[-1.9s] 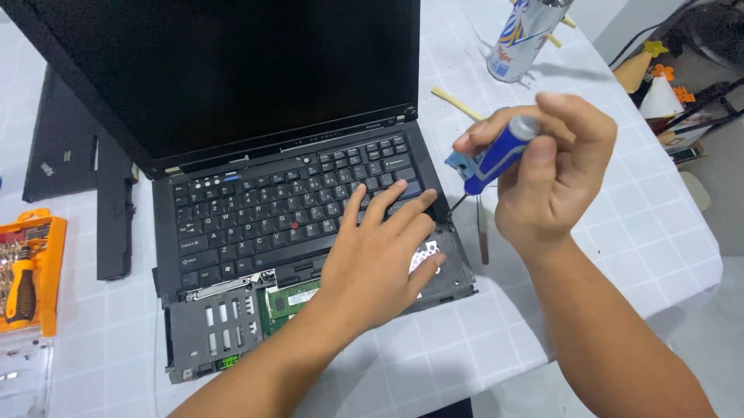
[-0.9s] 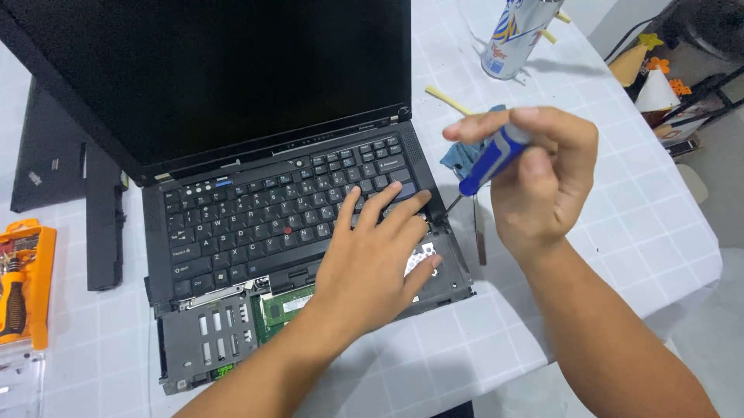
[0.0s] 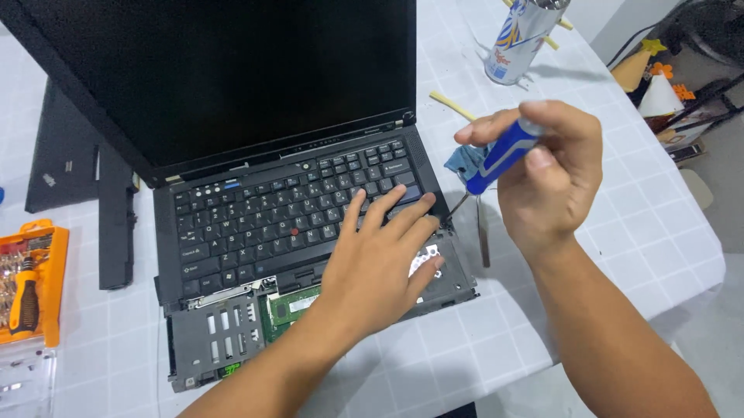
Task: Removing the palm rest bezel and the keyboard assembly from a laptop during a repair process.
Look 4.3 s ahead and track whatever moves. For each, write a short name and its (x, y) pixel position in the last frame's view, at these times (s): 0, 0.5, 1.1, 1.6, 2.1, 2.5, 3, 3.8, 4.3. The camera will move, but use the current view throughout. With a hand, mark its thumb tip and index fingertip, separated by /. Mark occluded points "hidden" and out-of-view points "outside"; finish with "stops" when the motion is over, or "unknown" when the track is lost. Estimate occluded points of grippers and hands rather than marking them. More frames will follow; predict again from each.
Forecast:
right hand: (531, 150)/(526, 112) (507, 134)/(545, 97) (508, 136)/(538, 82) (517, 164)/(522, 122) (510, 133)/(543, 83) (532, 140)/(531, 101) (502, 164)/(525, 119) (523, 141)/(529, 106) (531, 131)/(533, 88)

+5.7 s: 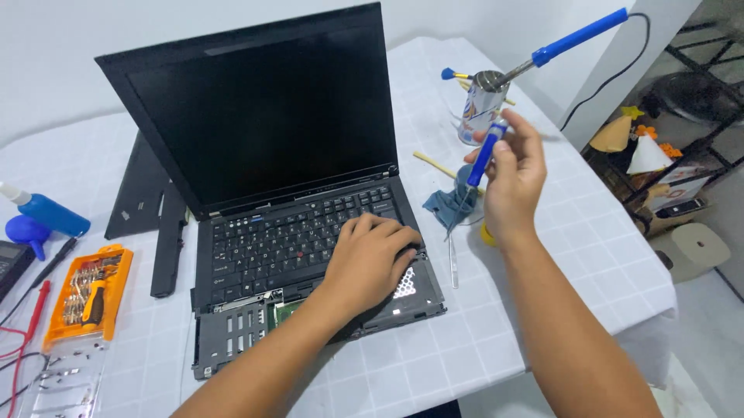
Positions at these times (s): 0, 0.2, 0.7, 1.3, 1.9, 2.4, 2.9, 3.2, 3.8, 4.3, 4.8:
blue-handled screwdriver: (482, 160) (480, 167) (479, 173) (478, 174) (453, 178) (440, 183) (430, 186) (426, 192) (440, 193) (444, 182) (465, 173)
right hand: (501, 143)/(507, 113) (495, 146)/(495, 117) (494, 150)/(493, 120) (491, 155)/(490, 124) (469, 156)/(479, 129) (453, 174)/(463, 141) (446, 177)/(449, 146) (443, 185)/(442, 161) (457, 181)/(452, 155) (461, 160)/(467, 140) (490, 144)/(494, 129)

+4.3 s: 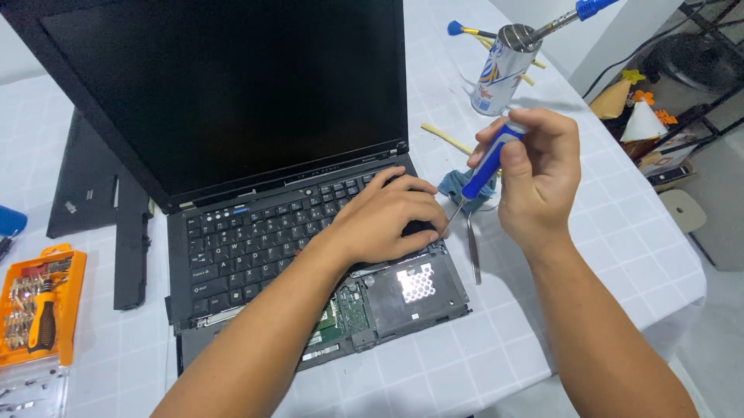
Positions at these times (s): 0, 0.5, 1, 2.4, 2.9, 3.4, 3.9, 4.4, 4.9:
blue-handled screwdriver: (485, 171) (506, 157) (537, 141) hidden hidden (486, 148) (455, 182) hidden hidden
left hand: (437, 240)/(442, 239) (435, 243)/(444, 240) (442, 236)/(440, 234) outside outside outside (179, 248)/(144, 237) (173, 261)/(149, 250) (171, 257)/(154, 250)
right hand: (510, 143)/(515, 116) (544, 122)/(547, 101) (581, 107)/(585, 94) unknown

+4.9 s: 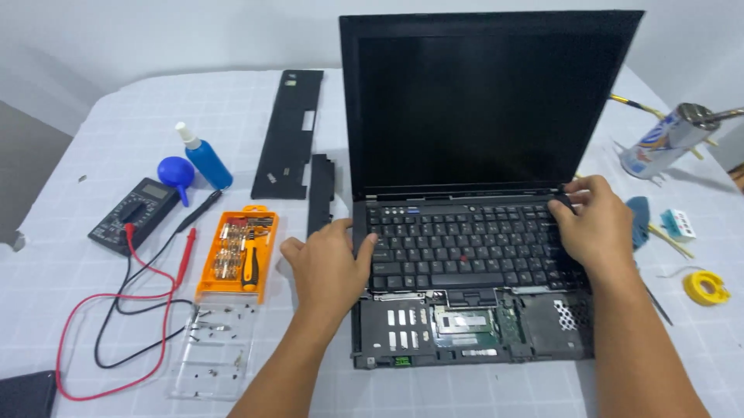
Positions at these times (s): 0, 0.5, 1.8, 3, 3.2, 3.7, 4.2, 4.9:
left hand: (374, 234)/(351, 226) (366, 235)/(356, 217) (380, 299)/(370, 229) (383, 296)/(368, 221) (381, 258)/(358, 216) (378, 246)/(355, 216) stops
right hand: (552, 203)/(569, 192) (559, 210)/(572, 198) (571, 215)/(577, 212) (567, 209)/(569, 204) (571, 210)/(570, 205) (566, 214)/(573, 204) (567, 213)/(577, 202) (561, 207)/(574, 197)

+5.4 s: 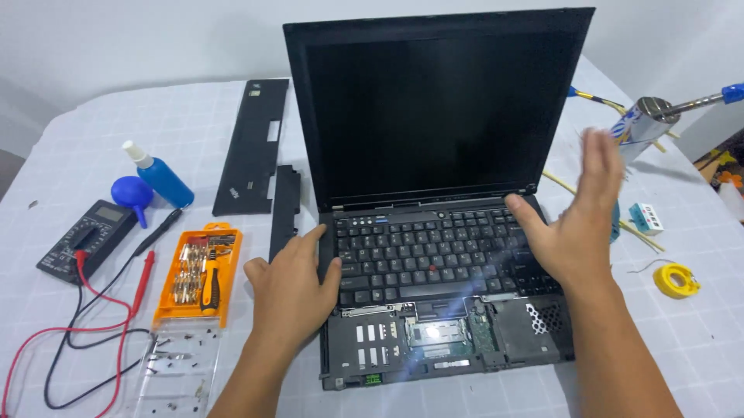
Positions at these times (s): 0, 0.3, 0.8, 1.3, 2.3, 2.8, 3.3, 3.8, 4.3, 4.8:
black laptop keyboard: (438, 255) (438, 255) (438, 255) (435, 257) (433, 257) (437, 257) (435, 233) (413, 213) (406, 222) (410, 220)
left hand: (338, 258)/(323, 228) (329, 255)/(322, 225) (340, 308)/(336, 237) (349, 311)/(359, 254) (360, 322)/(348, 224) (363, 309)/(364, 249) (338, 248)/(349, 222) (316, 237)/(325, 220) (306, 244)/(312, 225) (307, 247)/(313, 226)
right hand: (514, 196)/(589, 130) (467, 245)/(541, 151) (447, 324)/(419, 235) (476, 314)/(456, 220) (468, 304)/(451, 229) (476, 302)/(458, 230) (463, 286)/(468, 209) (641, 202)/(653, 204) (439, 285)/(459, 276) (451, 276)/(462, 270)

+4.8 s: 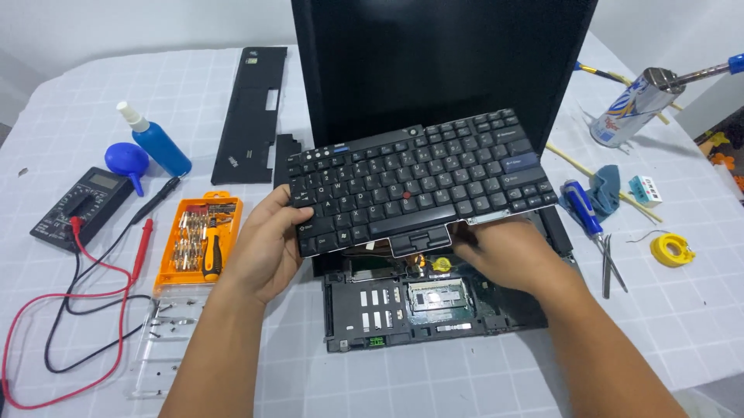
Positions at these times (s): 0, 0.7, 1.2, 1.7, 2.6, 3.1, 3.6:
black laptop keyboard: (415, 183) (417, 174) (409, 131) (411, 129) (452, 162) (505, 234) (444, 164)
left hand: (312, 208)/(317, 188) (310, 205)/(316, 186) (290, 193)/(296, 167) (288, 191)/(284, 153) (325, 221)/(310, 194) (371, 261)/(363, 242) (330, 211)/(306, 167)
right hand: (454, 241)/(465, 236) (460, 225)/(464, 227) (499, 230)/(497, 208) (577, 162)/(586, 130) (607, 161)/(618, 136) (631, 192)/(629, 134) (599, 156)/(596, 152)

